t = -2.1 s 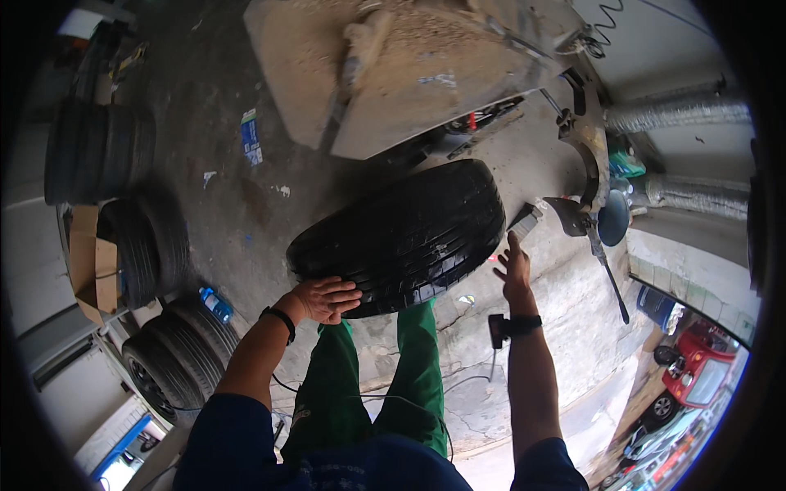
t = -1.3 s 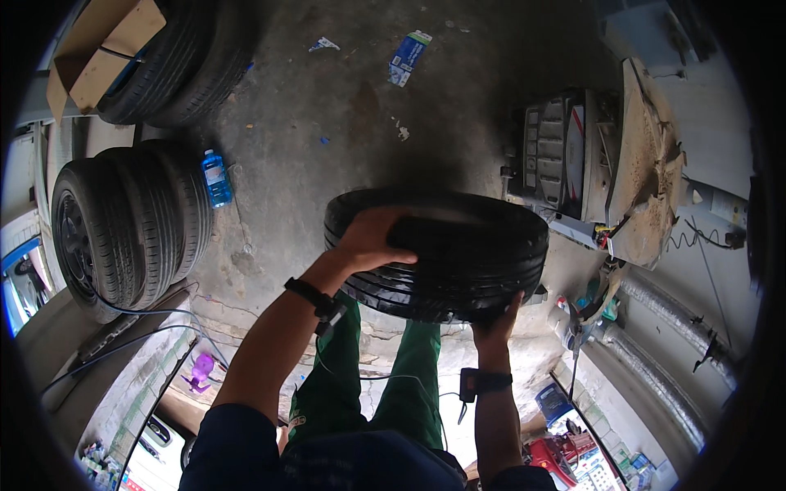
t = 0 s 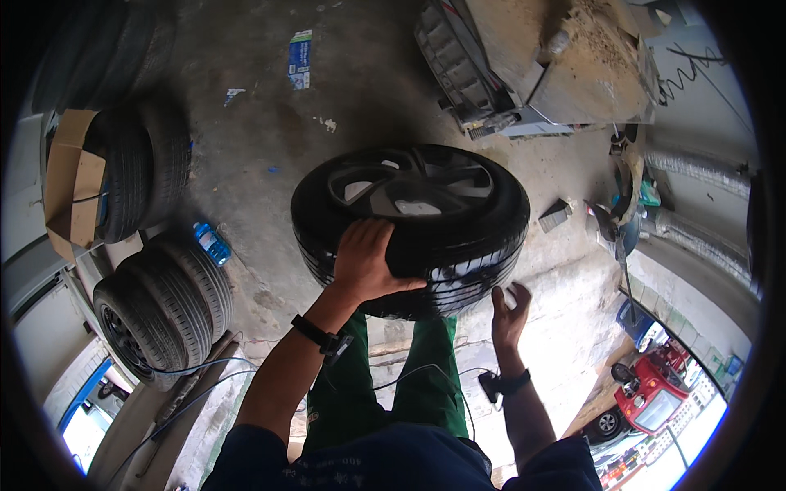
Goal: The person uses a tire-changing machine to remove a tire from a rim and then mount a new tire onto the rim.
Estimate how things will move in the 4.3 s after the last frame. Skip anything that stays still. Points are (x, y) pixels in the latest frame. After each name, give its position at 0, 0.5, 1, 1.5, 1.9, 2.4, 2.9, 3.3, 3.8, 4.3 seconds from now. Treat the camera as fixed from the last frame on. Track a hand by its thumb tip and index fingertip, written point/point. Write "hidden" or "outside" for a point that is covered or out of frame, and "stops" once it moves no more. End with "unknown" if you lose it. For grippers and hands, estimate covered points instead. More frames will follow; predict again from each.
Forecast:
black tire on rim: (411, 227) (487, 217) (523, 222) (547, 207) (566, 203) (587, 210) (601, 232) (597, 231) (592, 223) (594, 215)
bead breaker arm with blade and black handle: (614, 228) (614, 228) (614, 228) (614, 228) (614, 228) (614, 228) (606, 239) (619, 245) (614, 234) (613, 223)
left hand: (427, 276)/(397, 222) (482, 244)/(466, 197) (542, 272)/(537, 216) (537, 230)/(506, 194) (560, 198)/(523, 172) (587, 247)/(606, 234) (594, 232)/(606, 227) (590, 229)/(603, 224) (584, 217)/(598, 212) (583, 210)/(599, 208)
right hand: (483, 297)/(491, 290) (543, 275)/(519, 271) (573, 287)/(542, 279) (596, 236)/(570, 242) (605, 218)/(582, 235) (608, 219)/(587, 226) (639, 326)/(634, 316) (658, 298)/(651, 290) (668, 277)/(659, 270) (670, 272)/(661, 264)

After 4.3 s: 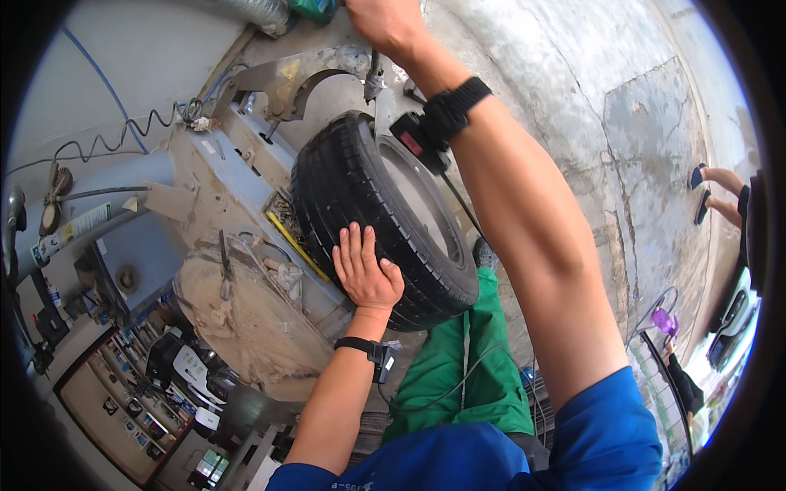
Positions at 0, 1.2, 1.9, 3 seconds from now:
right hand: outside outside outside outside/(346, 9)

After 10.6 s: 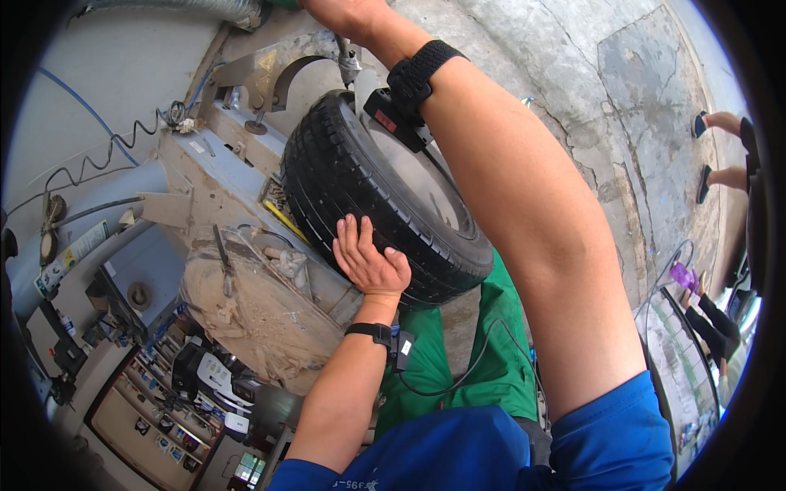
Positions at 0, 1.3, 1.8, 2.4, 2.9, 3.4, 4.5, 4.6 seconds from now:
right hand: outside outside outside outside outside outside (407, 226)/(428, 205) (407, 225)/(428, 205)

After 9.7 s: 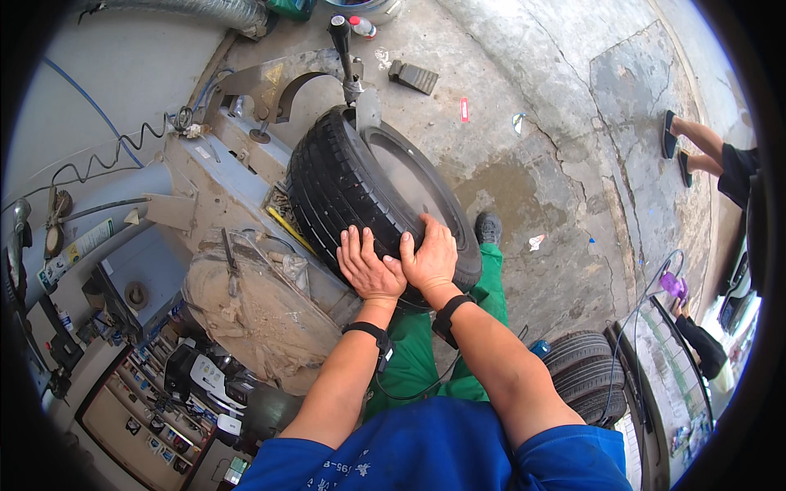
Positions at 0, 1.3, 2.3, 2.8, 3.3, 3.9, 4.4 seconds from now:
black tire on rim: (383, 203) (385, 216) (386, 215) (387, 202) (379, 189) (363, 200) (370, 195)
bead breaker arm with blade and black handle: (352, 90) (352, 90) (352, 90) (352, 90) (353, 91) (363, 65) (377, 42)
left hand: (387, 252)/(363, 228) (386, 258)/(361, 237) (387, 252)/(362, 231) (387, 254)/(361, 233) (389, 256)/(363, 235) (393, 270)/(369, 250) (396, 277)/(372, 258)
right hand: (404, 236)/(425, 216) (403, 240)/(422, 222) (404, 234)/(423, 217) (320, 60)/(323, 42) (331, 34)/(334, 33) outside outside

